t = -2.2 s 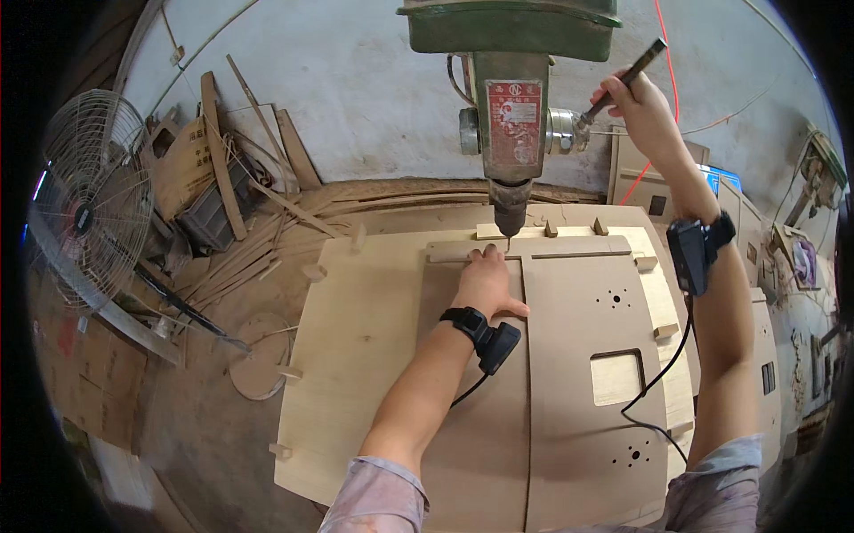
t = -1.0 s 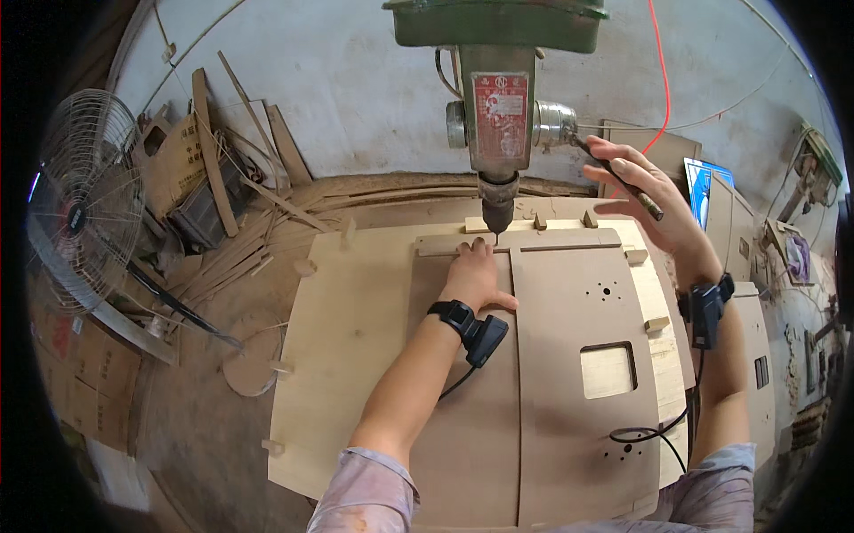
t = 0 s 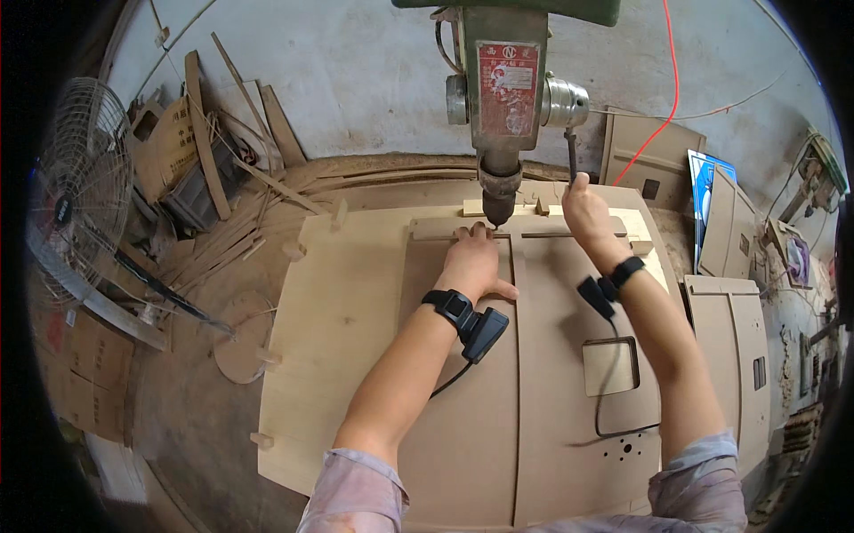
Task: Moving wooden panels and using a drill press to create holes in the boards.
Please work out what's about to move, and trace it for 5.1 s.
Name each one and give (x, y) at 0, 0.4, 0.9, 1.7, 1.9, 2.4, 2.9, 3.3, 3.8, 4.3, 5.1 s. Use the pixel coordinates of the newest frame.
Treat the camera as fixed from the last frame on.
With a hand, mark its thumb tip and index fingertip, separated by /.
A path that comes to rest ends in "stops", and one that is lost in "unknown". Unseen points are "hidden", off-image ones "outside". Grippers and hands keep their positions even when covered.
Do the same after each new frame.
brown grooved wooden panel with square cutout: (534, 360) (532, 363) (541, 358) (533, 365) (529, 371) (533, 366) (523, 386) (516, 389) (434, 389) (412, 391) (397, 393)
drill press feed lever: (574, 171) (579, 172) (638, 41) (576, 43) stops
left hand: (507, 296)/(482, 233) (508, 296)/(479, 234) (513, 294)/(482, 236) (509, 293)/(482, 238) (506, 295)/(480, 240) (378, 393)/(370, 339) outside/(388, 501) (409, 532)/(378, 497) (339, 515)/(313, 481) (316, 502)/(294, 471) (309, 506)/(288, 480)
right hand: (567, 185)/(577, 185) (579, 206)/(583, 195) (639, 12)/(640, 5) (643, 221)/(644, 196) (652, 370)/(660, 340) (652, 360)/(654, 341) (649, 355)/(650, 343) (649, 362)/(650, 351) (590, 373)/(589, 363) (571, 391)/(569, 378) (552, 386)/(550, 377)

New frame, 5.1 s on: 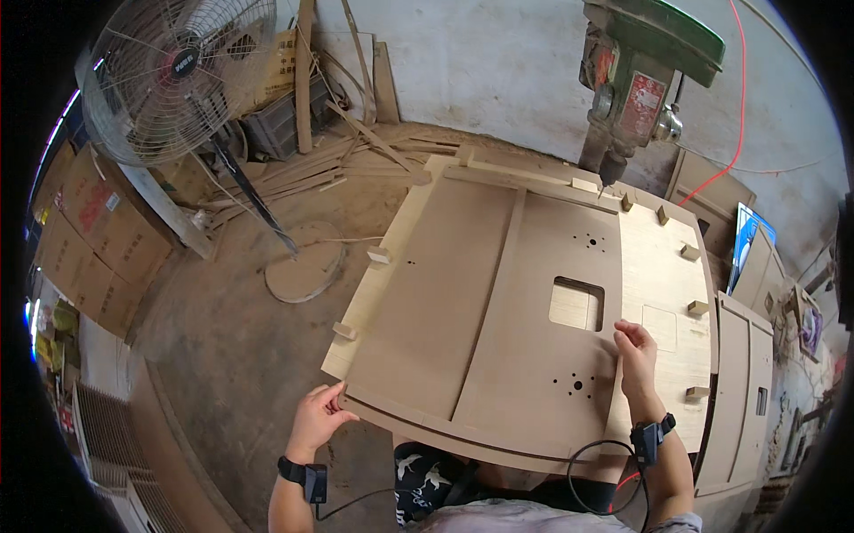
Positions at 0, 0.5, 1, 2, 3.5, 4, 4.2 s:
brown grooved wooden panel with square cutout: (499, 308) (479, 314) (478, 320) (510, 301) (496, 302) stops
left hand: (355, 418)/(343, 385) (341, 413)/(331, 383) (344, 408)/(333, 381) (497, 357)/(512, 310) (568, 253)/(565, 202) stops
right hand: (618, 334)/(617, 327) (608, 334)/(605, 330) (616, 332)/(613, 328) (604, 354)/(600, 342) (628, 253)/(626, 240) (687, 90)/(685, 90) (682, 76)/(678, 77)

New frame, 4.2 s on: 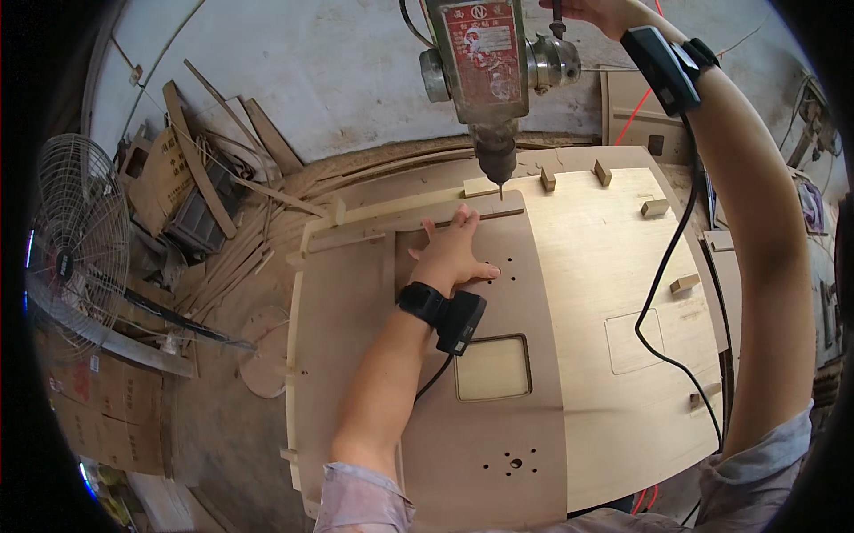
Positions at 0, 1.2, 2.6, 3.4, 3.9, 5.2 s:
brown grooved wooden panel with square cutout: (427, 370) hidden (423, 372) (415, 380) (433, 364) (414, 386)
drill press feed lever: (556, 12) (647, 120) (583, 138) (566, 1) hidden outside
right hand: outside (623, 105)/(617, 96) (589, 180)/(596, 151) outside (626, 150)/(623, 189) (583, 381)/(561, 345)

